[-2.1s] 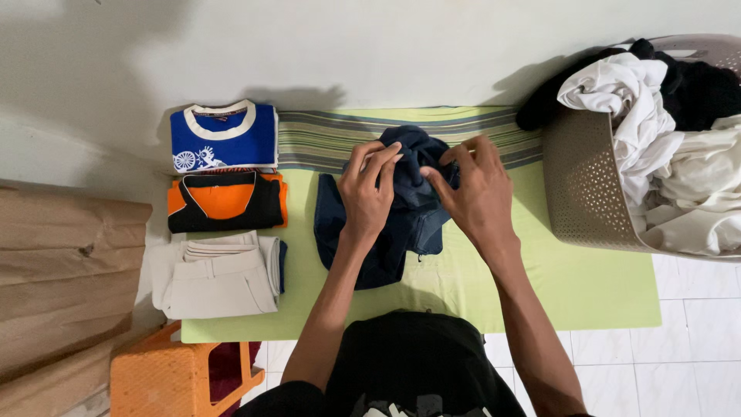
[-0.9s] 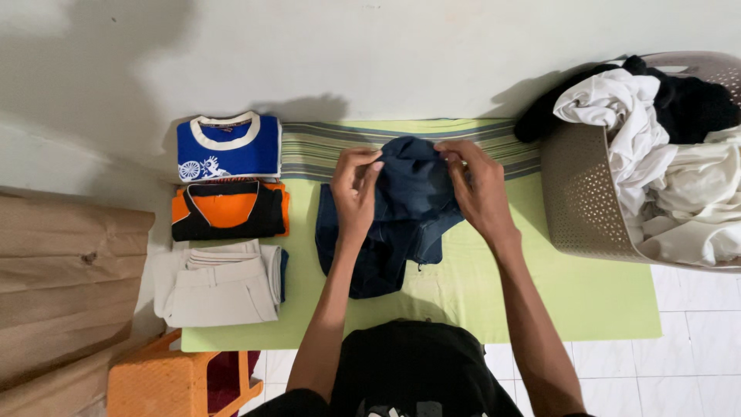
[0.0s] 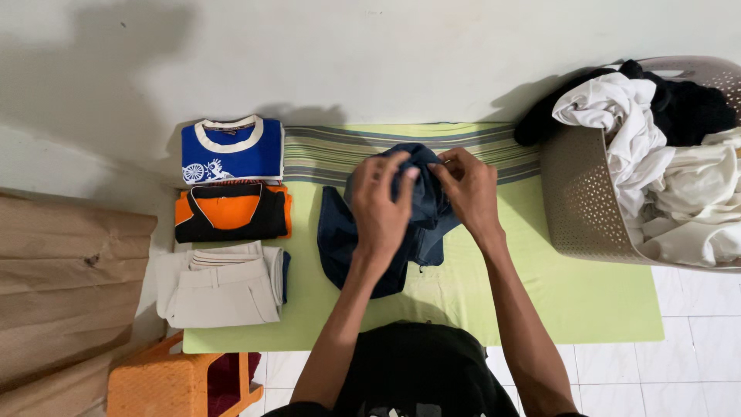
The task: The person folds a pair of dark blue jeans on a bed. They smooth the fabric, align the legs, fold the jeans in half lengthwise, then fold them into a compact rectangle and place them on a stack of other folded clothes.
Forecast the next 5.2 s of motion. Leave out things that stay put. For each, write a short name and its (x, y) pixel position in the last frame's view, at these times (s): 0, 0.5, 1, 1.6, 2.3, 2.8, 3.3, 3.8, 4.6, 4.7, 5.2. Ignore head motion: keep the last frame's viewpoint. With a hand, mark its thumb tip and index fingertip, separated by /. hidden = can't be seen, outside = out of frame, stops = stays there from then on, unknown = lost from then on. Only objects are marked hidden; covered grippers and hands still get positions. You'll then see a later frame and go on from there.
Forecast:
dark blue jeans: (415, 220) (419, 217) (407, 213) (398, 225) (401, 223) (402, 222) (399, 219) (398, 230) (398, 224) (398, 225) (411, 225)
left hand: (412, 174)/(404, 159) (422, 185)/(415, 172) (392, 166)/(390, 164) (392, 182)/(392, 177) (395, 192)/(409, 171) (403, 180)/(404, 172) (394, 167)/(394, 163) (421, 199)/(415, 180) (403, 182)/(404, 177) (403, 181)/(403, 176) (423, 188)/(415, 177)
right hand: (434, 166)/(441, 161) (441, 162)/(439, 161) (480, 149)/(474, 156) (432, 181)/(436, 173) (451, 168)/(451, 164) (451, 182)/(432, 167) (453, 161)/(451, 145) (437, 179)/(432, 168) (439, 177)/(427, 166) (435, 178)/(430, 170) (439, 162)/(442, 157)

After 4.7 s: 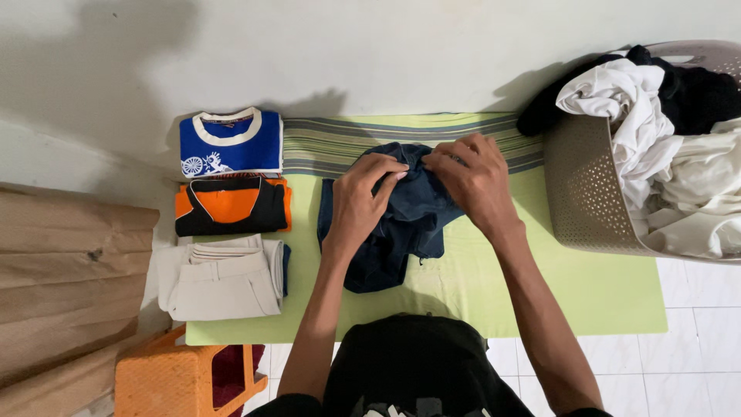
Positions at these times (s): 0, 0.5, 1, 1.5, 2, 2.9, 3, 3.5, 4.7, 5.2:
dark blue jeans: (397, 218) (411, 217) (405, 208) (416, 216) (407, 215) (397, 214) (394, 212) (394, 216) (392, 219) (393, 223)
left hand: (402, 173)/(402, 168) (422, 180)/(414, 169) (396, 179)/(392, 175) (422, 187)/(415, 182) (416, 169)/(423, 161) (394, 143)/(390, 140) (387, 143)/(385, 138) (403, 155)/(400, 146) (396, 162)/(400, 143) (397, 153)/(401, 143)
right hand: (435, 169)/(430, 161) (438, 153)/(441, 147) (470, 124)/(472, 123) (439, 157)/(451, 155) (454, 169)/(460, 164) (437, 192)/(441, 185) (433, 188)/(436, 181) (424, 169)/(425, 145) (431, 173)/(436, 160) (419, 197)/(433, 172)

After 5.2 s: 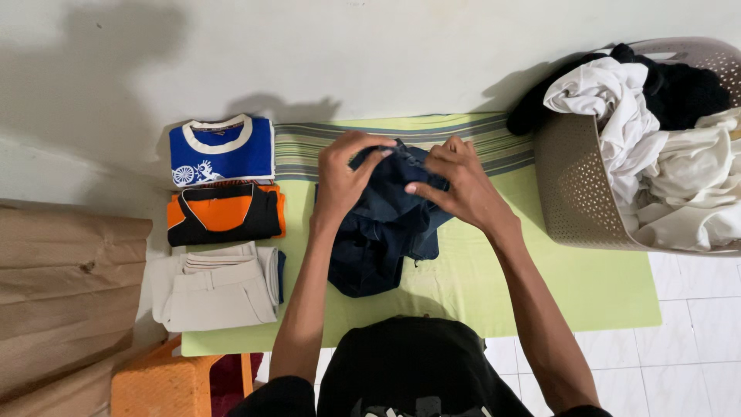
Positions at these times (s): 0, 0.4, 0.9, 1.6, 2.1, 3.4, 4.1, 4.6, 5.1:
dark blue jeans: (384, 220) (382, 215) (387, 213) (406, 193) (379, 186) (395, 203) (416, 170) (400, 195) (406, 212)
left hand: (387, 151)/(390, 141) (378, 150)/(381, 139) (371, 141)/(372, 133) (400, 141)/(386, 117) (334, 116)/(330, 125) (392, 168)/(379, 154) (367, 143)/(367, 126) (436, 163)/(422, 162) (415, 202)/(404, 181)
right hand: (410, 194)/(424, 169) (408, 196)/(425, 180) (416, 183)/(433, 172) (464, 141)/(480, 117) (451, 175)/(459, 154) (431, 172)/(443, 154) (499, 120)/(508, 114) (491, 185)/(491, 174) (457, 181)/(476, 172)

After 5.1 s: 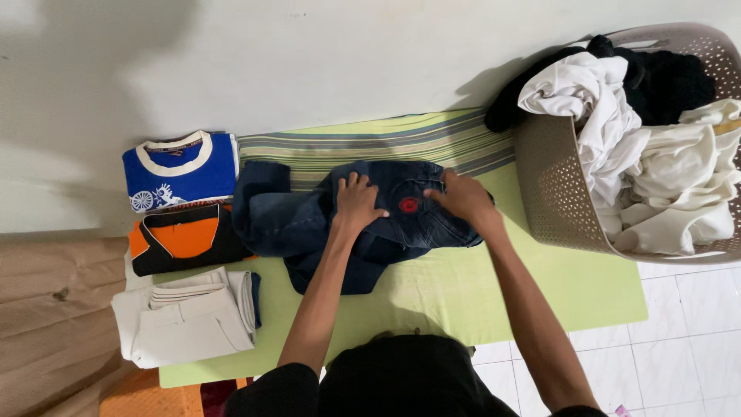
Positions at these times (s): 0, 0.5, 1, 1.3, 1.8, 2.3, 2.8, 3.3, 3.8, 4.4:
dark blue jeans: (376, 228) (373, 224) (371, 214) (364, 211) (341, 216) (349, 220) (356, 215) stops
left hand: (386, 215)/(373, 194) (372, 211)/(368, 198) (384, 223)/(370, 193) (377, 195)/(369, 181) (366, 159)/(350, 148) (324, 177)/(316, 170) (346, 212)/(332, 188) (363, 193)/(359, 184) (356, 184)/(354, 173) (320, 200)/(312, 179)
right hand: (424, 193)/(446, 181) (422, 196)/(445, 171) (422, 172)/(430, 153) (420, 145)/(421, 130) (426, 144)/(444, 126) (454, 116)/(470, 104) (470, 117)/(481, 103) (465, 135)/(470, 120) (377, 191)/(367, 166) (422, 158)/(413, 142)

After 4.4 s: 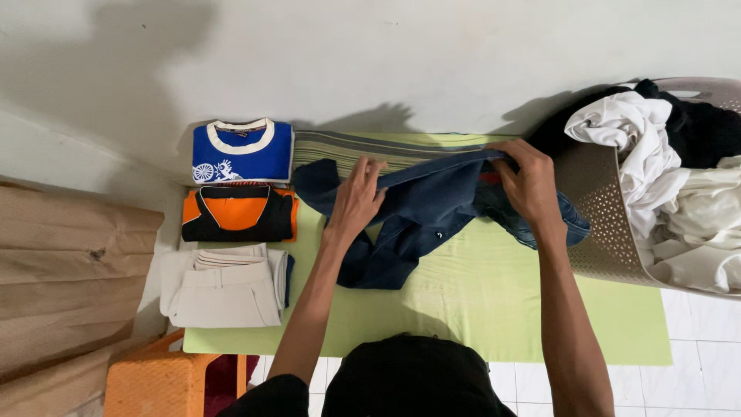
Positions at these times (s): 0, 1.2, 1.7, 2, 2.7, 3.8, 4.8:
dark blue jeans: (423, 208) (426, 194) (435, 191) (420, 198) (398, 233) (423, 184) (430, 183)
left hand: (383, 189)/(381, 168) (328, 143)/(327, 136) (297, 142)/(292, 136) (249, 147)/(244, 142) (368, 222)/(366, 207) (353, 132)/(349, 123) (424, 226)/(400, 205)
right hand: (495, 161)/(490, 145) (517, 202)/(521, 197) (558, 169)/(560, 161) (541, 171)/(551, 162) (469, 199)/(485, 191) (507, 149)/(514, 139) (505, 219)/(530, 216)

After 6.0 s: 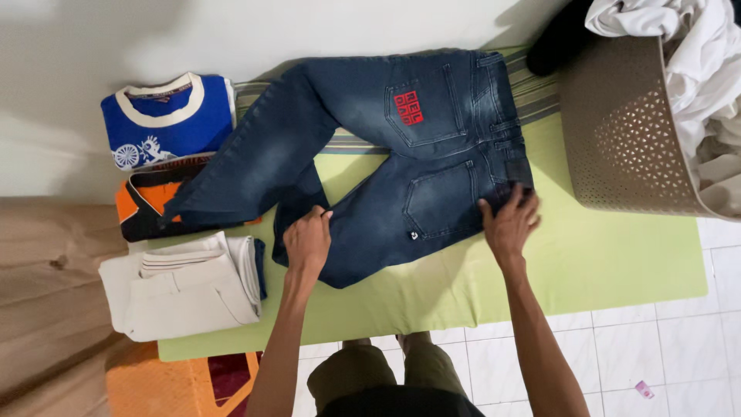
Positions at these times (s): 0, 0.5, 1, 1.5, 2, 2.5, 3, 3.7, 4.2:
dark blue jeans: (394, 168) (395, 179) (396, 172) (394, 178) (389, 177) (391, 180) (394, 180) (372, 167) (382, 193)
left hand: (329, 211)/(322, 221) (311, 221)/(307, 222) (391, 179)/(380, 169) (353, 192)/(357, 193) (374, 144)/(357, 150) (343, 151)/(332, 151) (387, 147)/(383, 150) (364, 165)/(362, 169) (308, 182)/(302, 157)
right hand: (481, 202)/(523, 184) (538, 204)/(546, 201) (493, 159)/(530, 145) (509, 174)/(535, 175) (454, 151)/(476, 120) (455, 138)/(484, 103) (497, 148)/(523, 136) (377, 180)/(381, 162) (409, 153)/(409, 141)

